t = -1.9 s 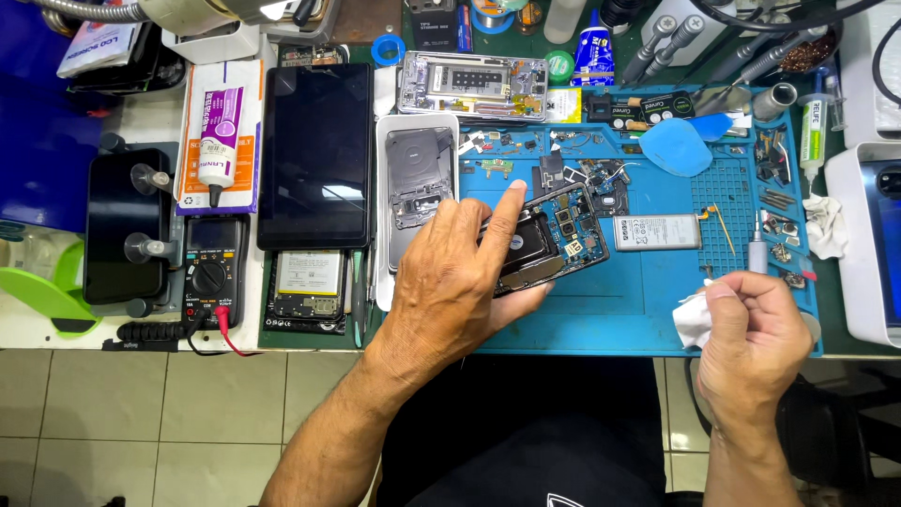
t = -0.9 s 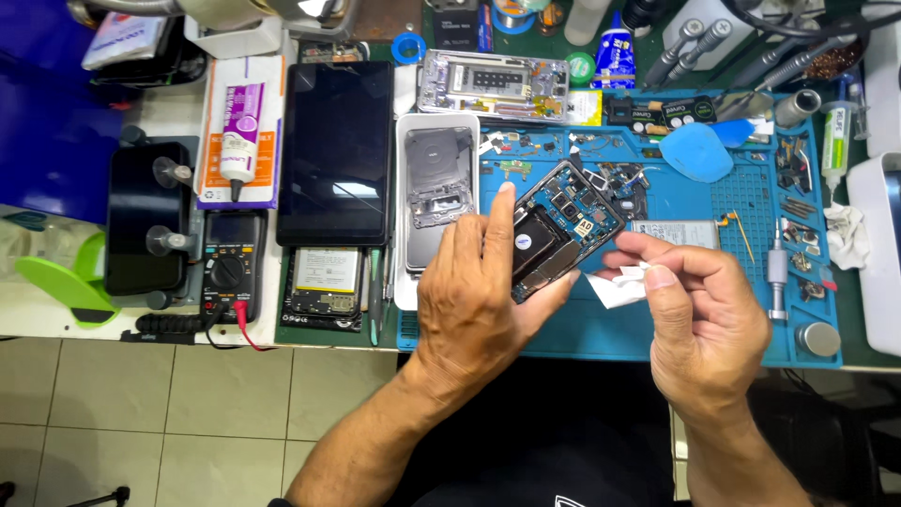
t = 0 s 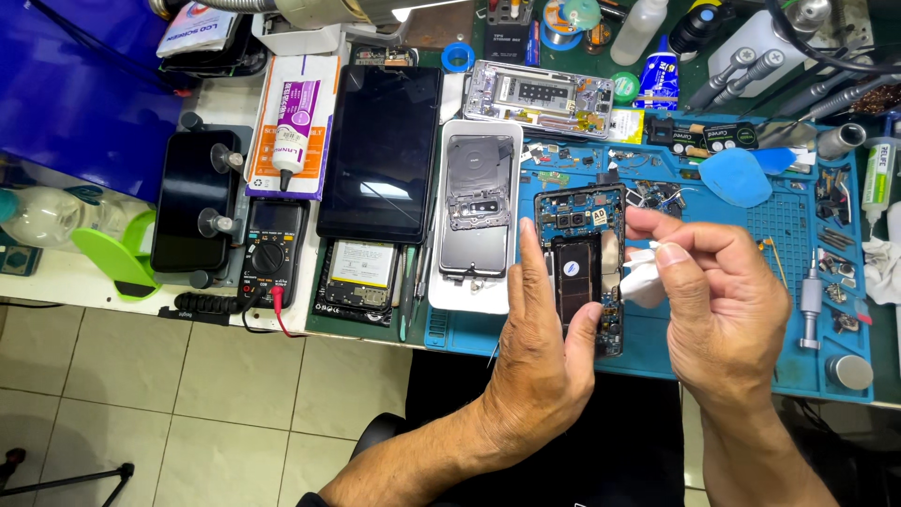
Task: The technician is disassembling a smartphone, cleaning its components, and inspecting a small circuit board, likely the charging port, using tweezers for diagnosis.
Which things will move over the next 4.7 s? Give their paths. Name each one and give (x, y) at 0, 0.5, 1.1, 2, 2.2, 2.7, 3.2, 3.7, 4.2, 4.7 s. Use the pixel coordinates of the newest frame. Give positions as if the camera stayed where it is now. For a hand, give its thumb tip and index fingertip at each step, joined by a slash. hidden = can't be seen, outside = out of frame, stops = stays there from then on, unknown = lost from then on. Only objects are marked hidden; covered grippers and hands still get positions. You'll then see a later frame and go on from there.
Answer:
opened smartphone chassis: (580, 268) (594, 298) (590, 305) (667, 322) (658, 319) (656, 339) stops
white cleaning cloth: (642, 277) (633, 285) (617, 283) (837, 265) (807, 222) (822, 228) (817, 235) stops
silver phone battery: (710, 257) (710, 257) (710, 257) (710, 257) (710, 257) (710, 257) (712, 260) (713, 264) (690, 317) (663, 290)
left hand: (600, 310)/(523, 224) (608, 313)/(581, 256) (611, 317)/(602, 275) (654, 316)/(685, 291) (641, 314)/(663, 283) (638, 319)/(659, 271) (589, 347)/(596, 309) (543, 344)/(550, 319) (648, 354)/(666, 315) (631, 306)/(672, 276)
right hand: (669, 242)/(668, 247) (652, 255)/(648, 258) (624, 257)/(621, 259) (868, 223)/(879, 224) (819, 195)/(833, 201) (852, 231)/(836, 199) (744, 292)/(733, 234) (731, 293)/(733, 277) (704, 324)/(692, 314) (731, 353)/(761, 293)

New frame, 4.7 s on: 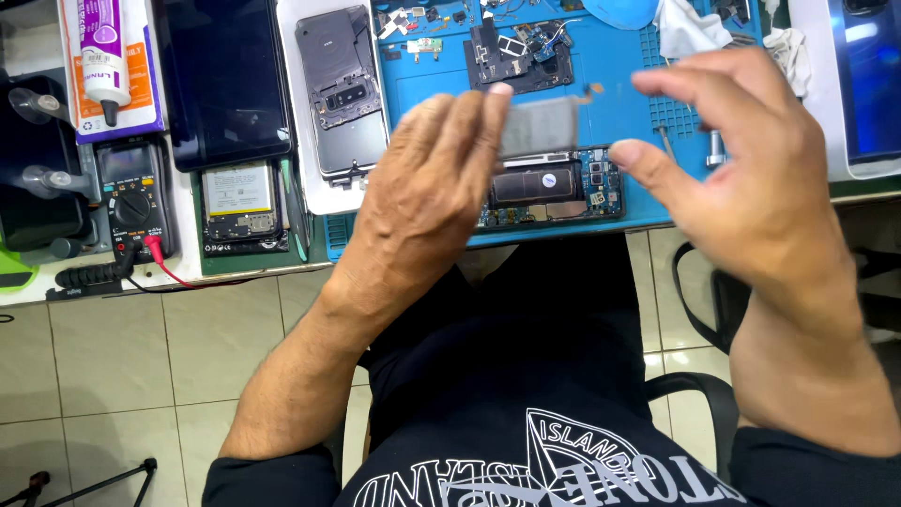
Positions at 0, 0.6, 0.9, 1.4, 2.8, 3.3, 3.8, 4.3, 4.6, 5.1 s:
stack of dark phone panels: (342, 92) (342, 92) (342, 92) (342, 92) (342, 92) (342, 92) (342, 92) (340, 64) (336, 67) (316, 60)
left hand: (490, 146)/(512, 92) (533, 148)/(536, 87) (564, 246)/(524, 196) (574, 271)/(505, 174) (617, 308)/(576, 200) (599, 314)/(554, 220) (316, 160)/(293, 143) (382, 177)/(319, 46) (347, 135)/(322, 58) (326, 134)/(306, 61)
right hand: (604, 171)/(624, 95) (556, 256)/(573, 210) (555, 262)/(564, 212) (553, 267)/(576, 216) (650, 203)/(648, 178) (711, 163)/(704, 149) (636, 157)/(628, 143) (385, 220)/(364, 186) (377, 188)/(359, 182) (373, 187)/(371, 184)

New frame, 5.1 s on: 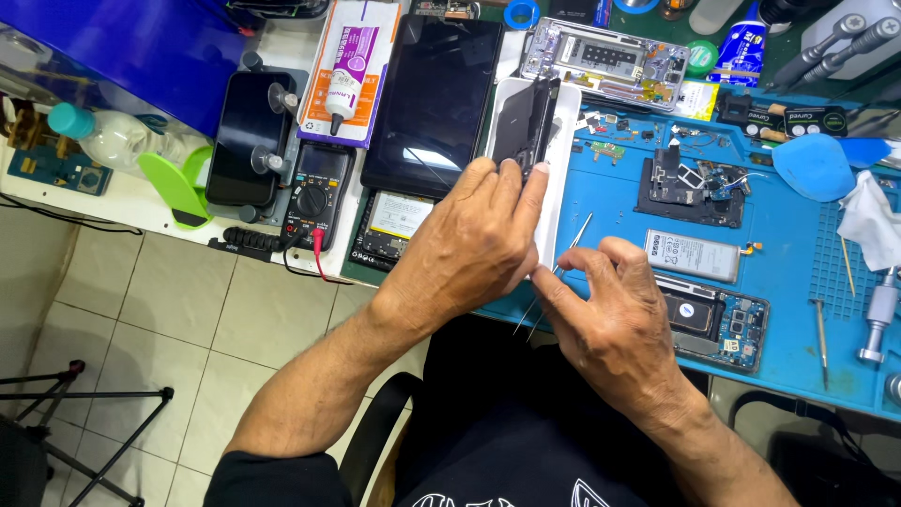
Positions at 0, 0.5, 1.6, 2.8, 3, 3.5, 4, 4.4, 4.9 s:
stack of dark phone panels: (521, 144) (495, 139) (503, 131) (484, 130) (483, 124) (494, 125) (484, 124) (478, 119) (471, 115)
small black camera lens cover: hidden (532, 120) (532, 120) (525, 146) (530, 173) stops
left hand: (525, 219)/(541, 161) (493, 209)/(504, 158) (486, 160)/(482, 184) (462, 161)/(454, 169) (459, 160)/(452, 169) (470, 165)/(464, 168) (462, 163)/(457, 166) (458, 159)/(451, 161) (452, 159)/(444, 158)
right hand: (546, 276)/(545, 272) (543, 280)/(538, 266) (560, 251)/(542, 217) (580, 132)/(538, 120) (618, 105)/(562, 107) (583, 112)/(555, 121) (602, 105)/(553, 107) (558, 112)/(521, 118) (570, 107)/(540, 119)

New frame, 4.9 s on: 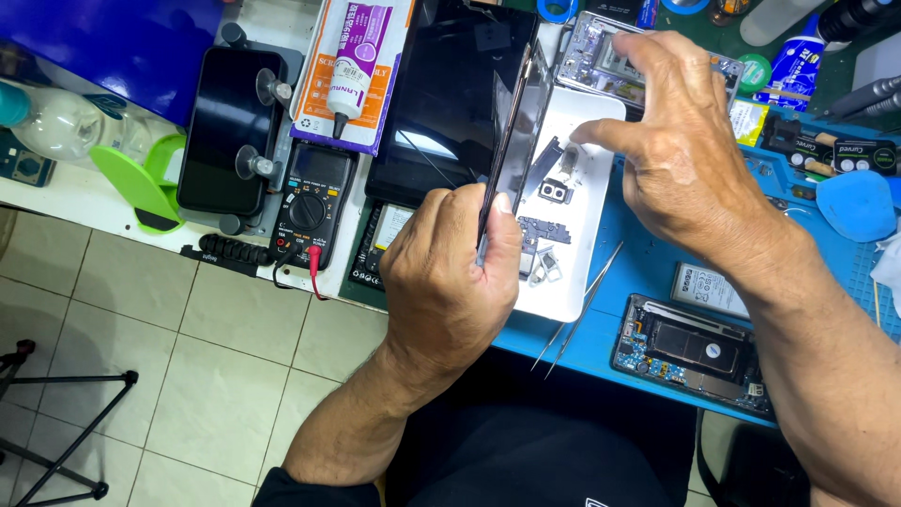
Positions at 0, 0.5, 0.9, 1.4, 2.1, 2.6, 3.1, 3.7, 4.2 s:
stack of dark phone panels: (517, 145) (540, 154) (536, 158) (536, 163) (542, 172) (558, 188) (555, 180) (545, 197) (545, 197)
left hand: (494, 201)/(484, 198) (512, 212)/(512, 241) (524, 207)/(532, 245) (536, 222)/(537, 252) (546, 237)/(535, 241) (603, 261)/(579, 211) (644, 266)/(639, 215) (735, 468)/(748, 445) (733, 448)/(758, 431)
right hand: (616, 130)/(581, 141) (688, 195)/(601, 193) (697, 358)/(652, 317) (726, 392)/(658, 373) (696, 421)/(642, 404) (694, 457)/(638, 435) outside/(678, 494) outside outside

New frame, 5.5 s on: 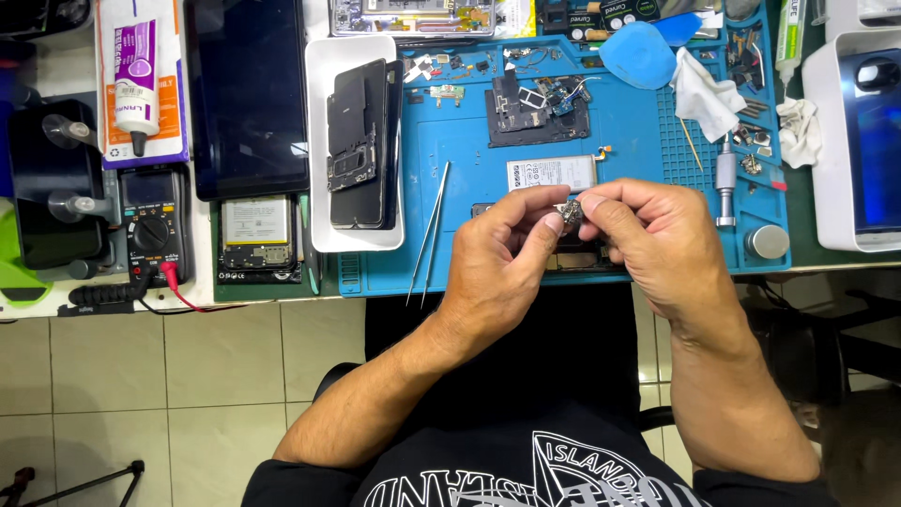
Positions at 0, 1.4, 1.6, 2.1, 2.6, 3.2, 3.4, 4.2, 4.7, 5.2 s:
small charging port circuit board: (569, 214) (462, 220) (456, 223) (448, 226) (445, 227) (429, 235) (420, 237) hidden hidden hidden
left hand: (553, 216)/(564, 187) (442, 225)/(450, 202) (434, 226)/(443, 207) (426, 232)/(433, 210) (419, 233)/(425, 209) (416, 244)/(414, 221) (410, 245)/(410, 225) (396, 257)/(399, 236) (404, 257)/(407, 237) (401, 254)/(407, 237)
right hand: (586, 196)/(573, 202) (476, 205)/(471, 205) (472, 209)/(466, 212) (465, 207)/(461, 215) (461, 213)/(458, 221) (446, 218)/(447, 205) (428, 229)/(426, 226) (415, 243)/(414, 237) (423, 247)/(412, 240) (423, 240)/(419, 239)

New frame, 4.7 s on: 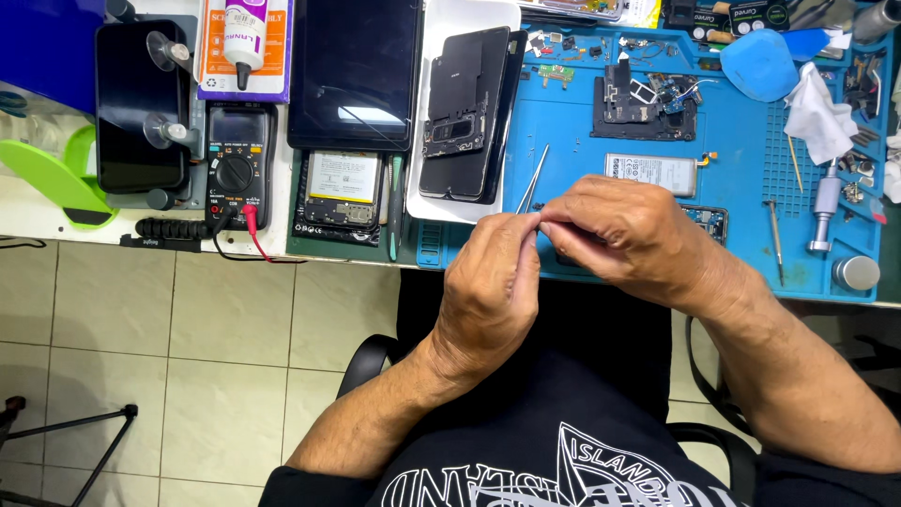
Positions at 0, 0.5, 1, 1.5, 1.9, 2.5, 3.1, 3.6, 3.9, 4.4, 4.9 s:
small charging port circuit board: hidden hidden (758, 202) (783, 171) (770, 173) (778, 168) (808, 167) (793, 167) (783, 179) (781, 178) (772, 177)
metal tweezers: (534, 180) (534, 180) (534, 180) (534, 180) (534, 180) (558, 163) (554, 149) (574, 161) (558, 174) (726, 186) (718, 196)
left hand: (526, 234)/(535, 214) (528, 231)/(538, 214) (740, 199)/(750, 187) (775, 165)/(781, 162) (770, 166)/(774, 145) (548, 194)/(577, 200) (533, 206)/(544, 145) (594, 162)/(599, 142) (590, 170)/(592, 151) (773, 194)/(783, 162) (764, 199)/(776, 169)
right hand: (547, 227)/(536, 218) (548, 219)/(543, 218) (797, 217)/(796, 203) (830, 190)/(824, 169) (779, 173)/(772, 154) (791, 173)/(782, 150) (817, 174)/(813, 158) (799, 174)/(796, 145) (786, 189)/(791, 152) (780, 189)/(783, 152) (762, 194)/(783, 154)

